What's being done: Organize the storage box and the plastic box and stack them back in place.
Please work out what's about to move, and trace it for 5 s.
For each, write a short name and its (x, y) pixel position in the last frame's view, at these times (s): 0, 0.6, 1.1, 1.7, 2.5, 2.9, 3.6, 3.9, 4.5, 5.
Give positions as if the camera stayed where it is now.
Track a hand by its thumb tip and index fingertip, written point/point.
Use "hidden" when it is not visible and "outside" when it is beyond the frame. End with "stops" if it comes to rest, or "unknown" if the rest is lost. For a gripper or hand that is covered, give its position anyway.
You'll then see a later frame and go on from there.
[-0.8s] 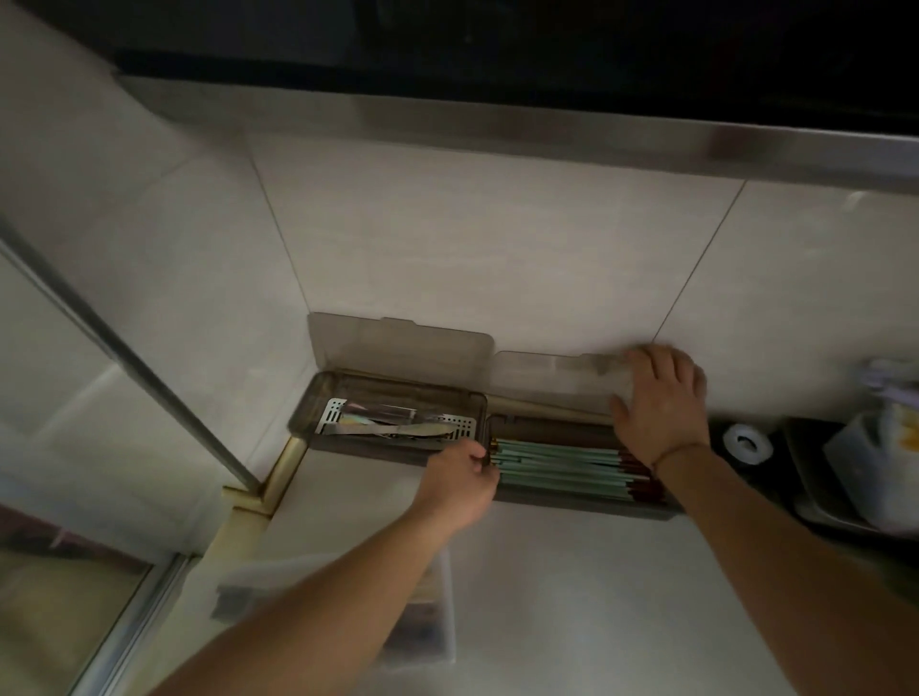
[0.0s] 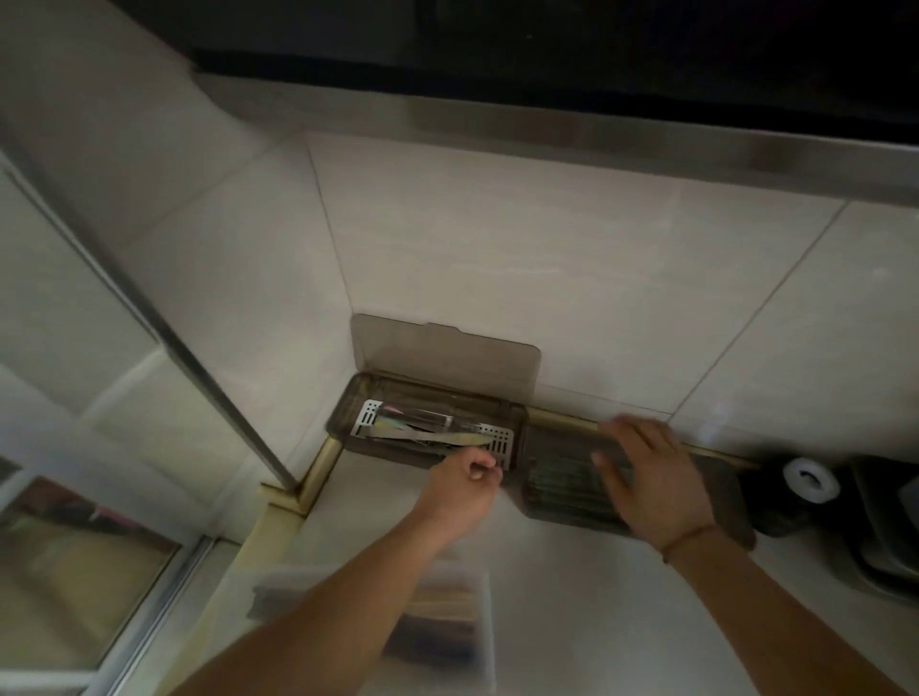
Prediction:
gray storage box with cutlery: (431, 423) (423, 426) (418, 427) (419, 426) (398, 482) (477, 570) outside (619, 681) (619, 681) outside
clear plastic box with wooden sticks: (388, 629) (388, 629) (388, 629) (388, 629) (303, 659) (291, 654) (424, 487) (426, 442) stops
left hand: (498, 472)/(501, 468) (394, 464)/(400, 467) (370, 459)/(361, 452) (379, 492)/(375, 463) outside/(267, 666) outside/(249, 652) (353, 559)/(404, 498) (382, 459)/(421, 422) (435, 491)/(446, 436) (540, 657)/(520, 658)
right hand: (597, 450)/(602, 432) (509, 391)/(524, 354) (493, 414)/(494, 414) (447, 476)/(447, 399) (421, 540)/(436, 456) outside/(515, 587) (581, 685)/(600, 628) (462, 504)/(478, 455) (573, 547)/(599, 499) outside

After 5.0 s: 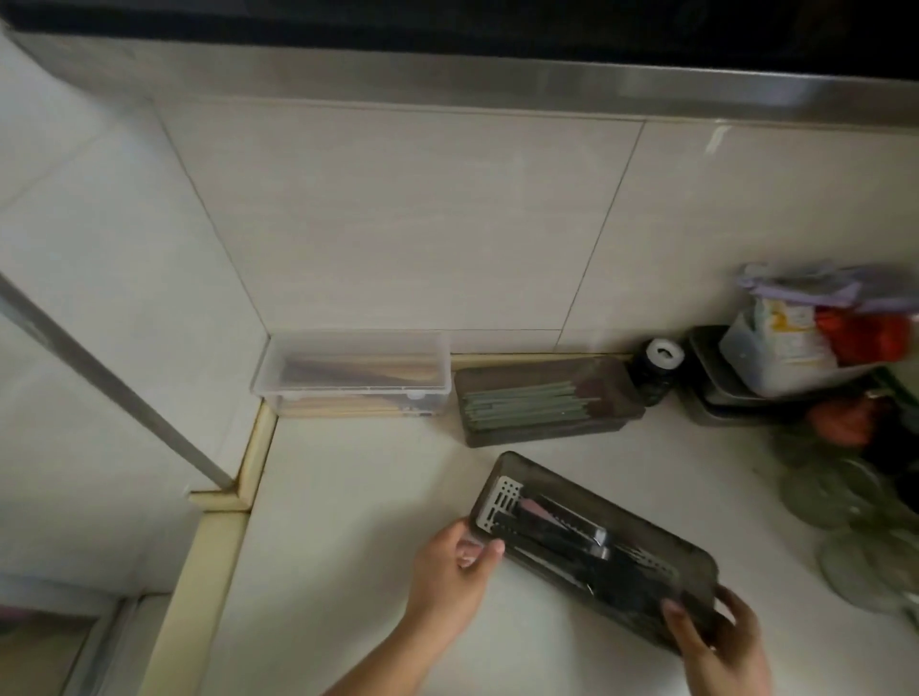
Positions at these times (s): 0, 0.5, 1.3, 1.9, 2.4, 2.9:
gray storage box with green chopsticks: (547, 400) (547, 400) (548, 392) (530, 484) (502, 483) (352, 308)
gray storage box with cutlery: (593, 548) (417, 365) (342, 337) stops
left hand: (500, 543)/(485, 551) (331, 393)/(329, 392) (310, 407)/(298, 396) (450, 521)/(435, 501) (415, 550)/(409, 508) (251, 330)/(255, 317)
right hand: (650, 611)/(700, 590) (490, 421)/(521, 385) (506, 395)/(523, 365) (533, 554)/(538, 492) (589, 526)/(599, 480) (450, 335)/(456, 320)

